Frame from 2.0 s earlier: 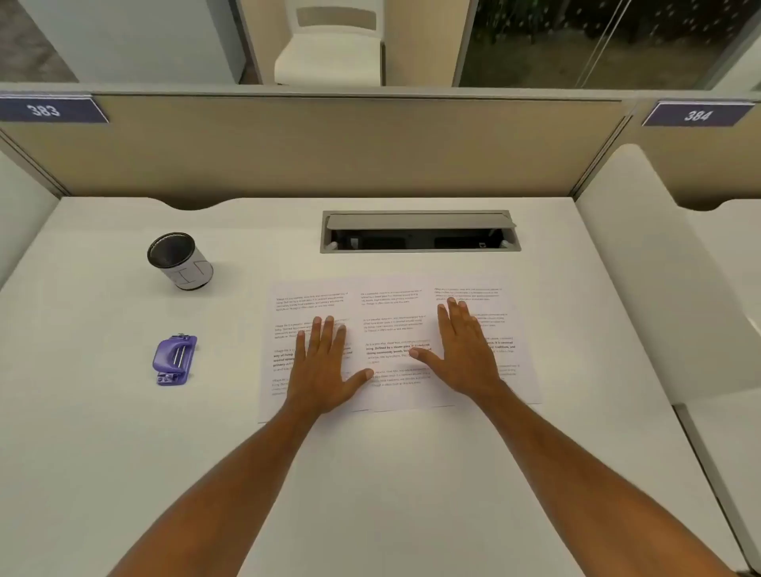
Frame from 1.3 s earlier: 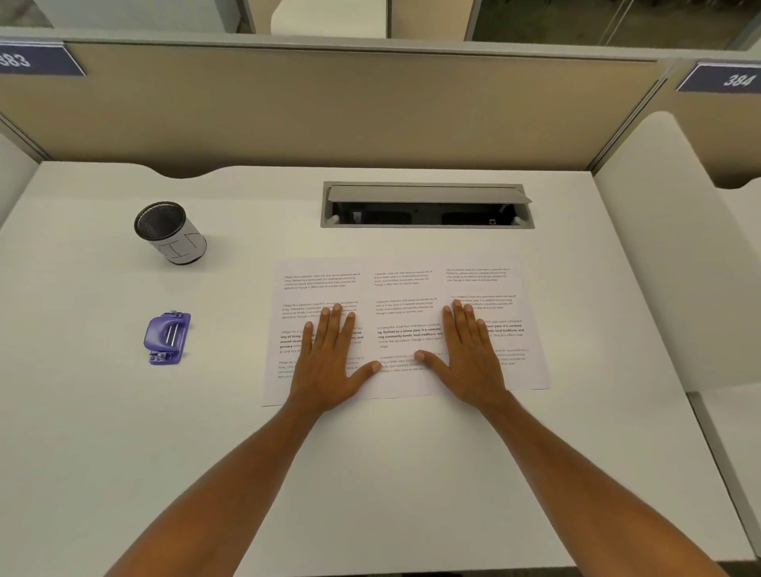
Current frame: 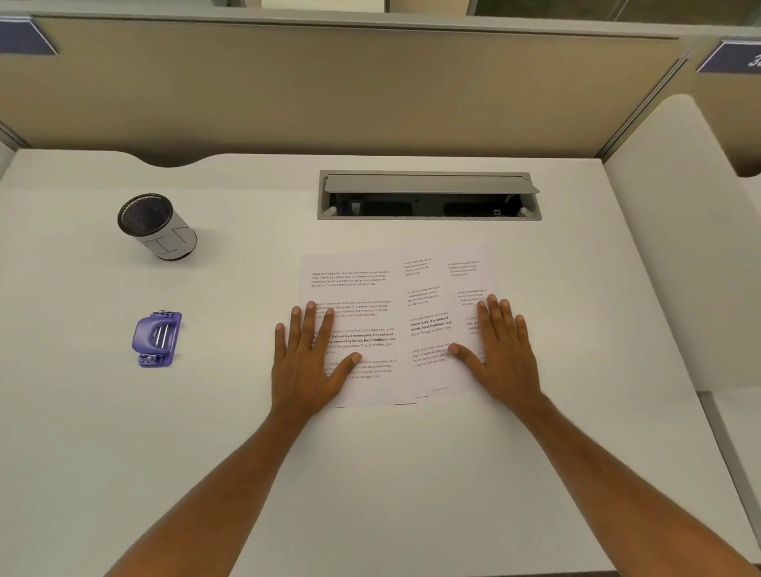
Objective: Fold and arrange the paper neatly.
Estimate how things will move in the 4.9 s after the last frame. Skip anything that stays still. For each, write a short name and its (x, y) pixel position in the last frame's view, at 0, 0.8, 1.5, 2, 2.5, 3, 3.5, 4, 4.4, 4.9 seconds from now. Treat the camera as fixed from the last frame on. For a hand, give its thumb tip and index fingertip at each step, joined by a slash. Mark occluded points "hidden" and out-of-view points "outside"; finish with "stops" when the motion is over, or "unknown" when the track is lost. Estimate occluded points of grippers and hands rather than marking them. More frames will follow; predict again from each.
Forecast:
stack of printed white paper sheets: (398, 325) (388, 327) (382, 331) (381, 332) (386, 332) (383, 318) (383, 293) (389, 284) stops
left hand: (353, 354)/(323, 310) (380, 356)/(346, 312) (390, 364)/(359, 320) (397, 372)/(368, 326) (397, 373)/(368, 325) (339, 313)/(304, 289) (336, 289)/(334, 275) (345, 284)/(337, 261) (354, 284)/(346, 266) (356, 286)/(341, 260)
right hand: (454, 345)/(488, 303) (404, 360)/(441, 318) (408, 351)/(447, 327) (415, 348)/(448, 328) (426, 327)/(435, 318) (432, 324)/(436, 310) (438, 300)/(442, 286) (440, 294)/(442, 271) (434, 297)/(436, 277) (428, 300)/(435, 280)

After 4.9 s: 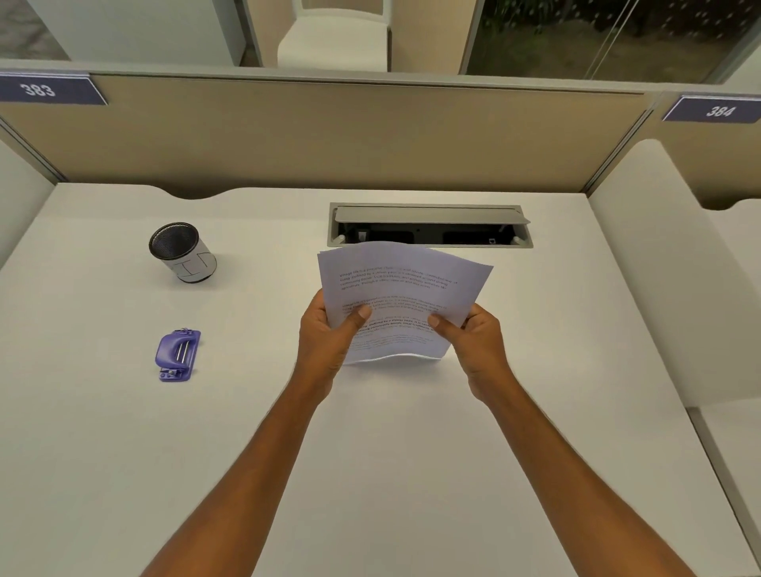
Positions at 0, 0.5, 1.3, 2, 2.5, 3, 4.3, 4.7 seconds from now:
stack of printed white paper sheets: (400, 303) (399, 312) (396, 311) (369, 275) (394, 295) (393, 313) (398, 332) (381, 296)
left hand: (366, 303)/(352, 281) (364, 309)/(350, 290) (367, 315)/(351, 297) (364, 308)/(355, 290) (300, 289)/(308, 278) (343, 301)/(337, 287) (352, 334)/(345, 315) (332, 314)/(319, 287)
right hand: (430, 317)/(436, 299) (426, 320)/(432, 302) (418, 326)/(426, 308) (413, 317)/(424, 294) (440, 316)/(450, 296) (444, 319)/(452, 300) (436, 346)/(447, 323) (457, 325)/(459, 318)

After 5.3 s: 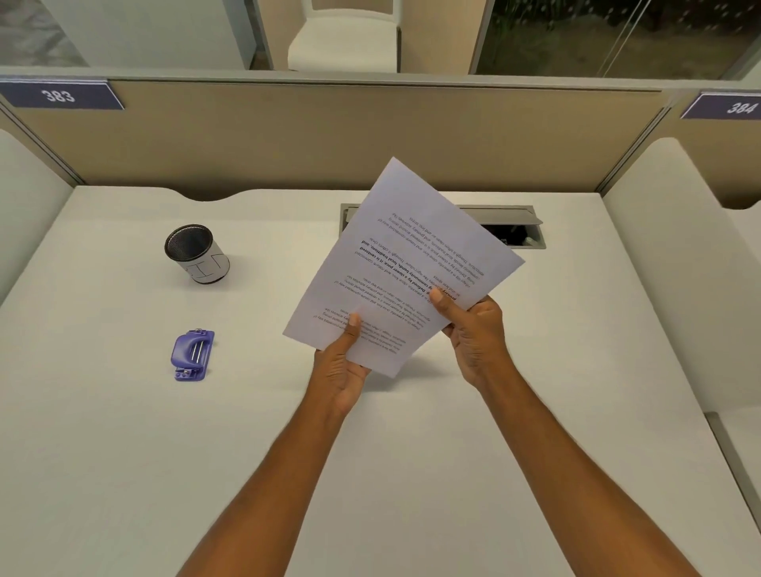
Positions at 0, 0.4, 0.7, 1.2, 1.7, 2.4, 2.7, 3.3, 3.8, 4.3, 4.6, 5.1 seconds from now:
stack of printed white paper sheets: (398, 271) (416, 272) (412, 288) (410, 315) (417, 317) (398, 295) (366, 272) (398, 293) (398, 312) (401, 329) (401, 331) (402, 339)
left hand: (364, 322)/(350, 301) (348, 322)/(344, 307) (365, 305)/(363, 289) (378, 309)/(373, 291) (382, 314)/(378, 299) (367, 308)/(362, 293) (353, 308)/(341, 285) (320, 302)/(321, 286) (341, 301)/(337, 287) (356, 333)/(347, 318) (355, 333)/(346, 317) (357, 340)/(349, 324)
right hand: (430, 298)/(443, 274) (448, 290)/(458, 271) (443, 297)/(448, 278) (434, 319)/(444, 295) (430, 327)/(439, 305) (440, 332)/(442, 313) (450, 319)/(453, 308) (459, 312)/(468, 291) (460, 317)/(466, 300) (451, 343)/(458, 324) (448, 342)/(458, 321) (442, 352)/(452, 330)

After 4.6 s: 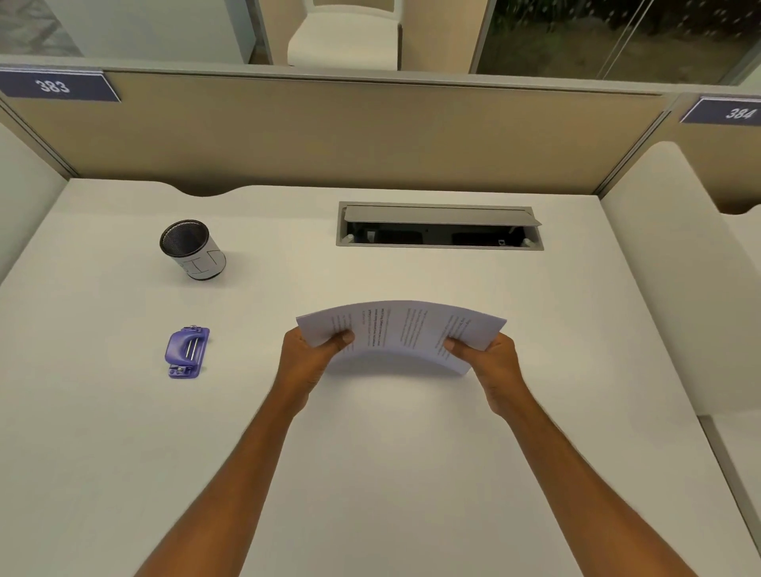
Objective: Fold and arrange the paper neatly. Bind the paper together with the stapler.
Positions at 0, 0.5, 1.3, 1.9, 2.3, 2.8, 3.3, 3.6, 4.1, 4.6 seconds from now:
stack of printed white paper sheets: (398, 331) (400, 339) (401, 283) (419, 323) (414, 340) (419, 343) (402, 346) (390, 344) (386, 342) (402, 339)
purple hole punch: (187, 351) (187, 351) (187, 351) (187, 351) (187, 351) (187, 351) (187, 351) (185, 353) (191, 353) (244, 344)
left hand: (352, 333)/(343, 316) (354, 339)/(347, 323) (373, 331)/(363, 316) (344, 341)/(358, 325) (379, 351)/(380, 333) (341, 352)/(343, 340) (216, 343)/(218, 327) (171, 336)/(177, 321) (182, 338)/(183, 333) (234, 331)/(234, 325)
right hand: (446, 342)/(456, 322) (439, 353)/(450, 330) (433, 322)/(438, 302) (453, 327)/(455, 310) (448, 340)/(447, 321) (445, 352)/(449, 335) (427, 351)/(430, 336) (414, 349)/(416, 333) (411, 346)/(414, 331) (427, 344)/(429, 329)

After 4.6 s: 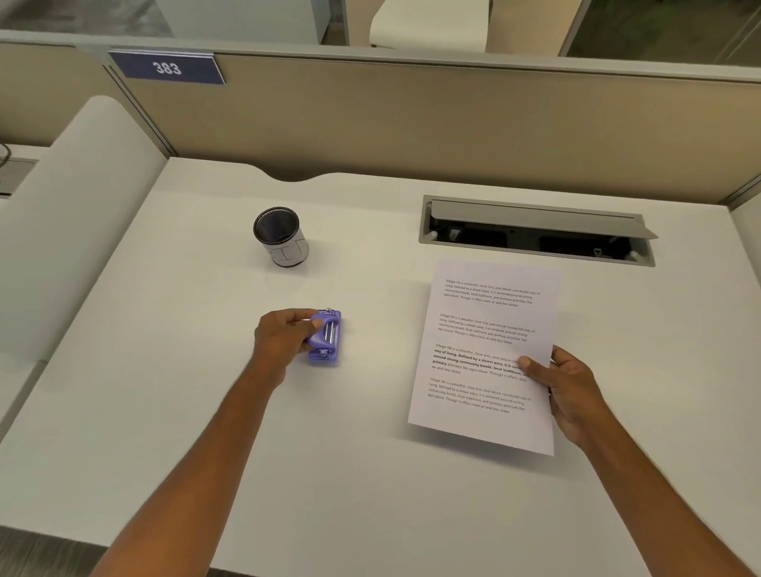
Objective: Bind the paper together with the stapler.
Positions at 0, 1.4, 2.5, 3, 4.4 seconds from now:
stack of printed white paper sheets: (490, 353) (549, 391) (532, 384) (531, 383) (525, 384)
purple hole punch: (322, 335) (464, 371) (464, 369) (464, 370) hidden
left hand: (318, 324)/(317, 318) (468, 359)/(465, 355) (467, 362)/(456, 357) (467, 363)/(454, 358) (473, 317)/(427, 307)
right hand: (520, 363)/(521, 346) (582, 399)/(581, 382) (563, 393)/(563, 377) (562, 394)/(563, 377) (609, 382)/(609, 377)

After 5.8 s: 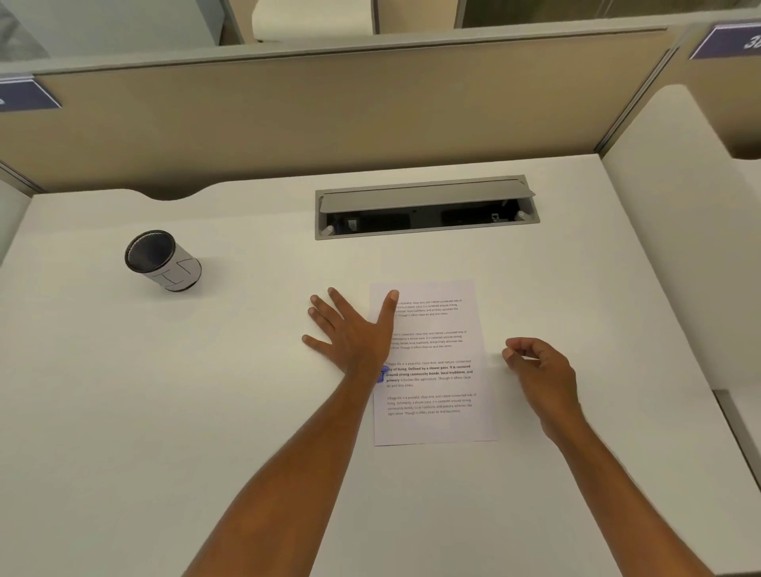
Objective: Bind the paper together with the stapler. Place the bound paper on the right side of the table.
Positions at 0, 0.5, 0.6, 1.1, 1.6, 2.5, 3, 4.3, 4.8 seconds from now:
stack of printed white paper sheets: (429, 359) (429, 359) (429, 359) (430, 360) (431, 360) (485, 357) (536, 329) (595, 287) (595, 288)
left hand: (390, 293)/(329, 292) (348, 393)/(337, 379) (359, 406)/(351, 398) (376, 421)/(363, 426) (376, 420)/(363, 425) (423, 401)/(427, 394) (469, 369)/(472, 359) (565, 318)/(565, 313) (561, 313)/(553, 309)
right hand: (509, 351)/(508, 345) (506, 381)/(507, 373) (502, 387)/(504, 378) (489, 393)/(501, 383) (479, 377)/(484, 370) (546, 389)/(549, 375) (600, 368)/(604, 355) (620, 319)/(629, 307) (618, 324)/(631, 310)

